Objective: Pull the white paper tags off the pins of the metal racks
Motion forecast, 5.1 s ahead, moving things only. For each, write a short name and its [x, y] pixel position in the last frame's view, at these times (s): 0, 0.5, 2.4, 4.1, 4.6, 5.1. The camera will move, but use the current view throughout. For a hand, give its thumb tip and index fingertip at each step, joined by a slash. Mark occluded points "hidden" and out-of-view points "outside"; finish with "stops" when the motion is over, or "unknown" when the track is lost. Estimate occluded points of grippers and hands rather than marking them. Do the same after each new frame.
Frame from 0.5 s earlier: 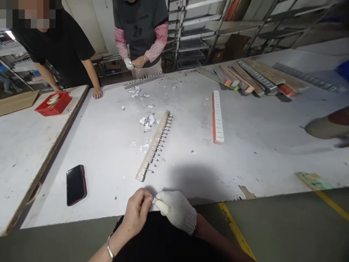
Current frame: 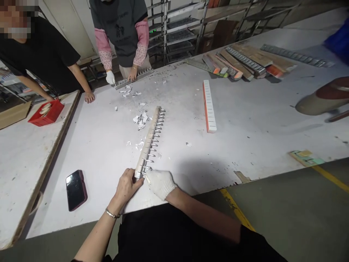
beige rack with metal pins: [149, 144] [148, 143] [97, 120] hidden hidden hidden
orange rack with metal pins: hidden hidden hidden hidden [196, 71] [156, 135]
left hand: [142, 178]/[137, 177] [142, 178]/[136, 178] [123, 140]/[120, 139] unknown
right hand: [151, 178]/[151, 179] [148, 181]/[149, 179] [182, 111]/[179, 110] unknown

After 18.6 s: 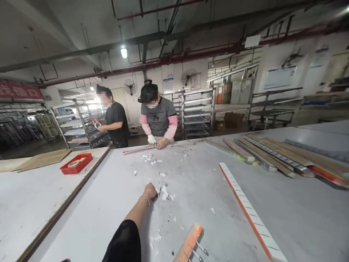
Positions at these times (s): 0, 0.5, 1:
left hand: [160, 186]/[156, 185] outside outside

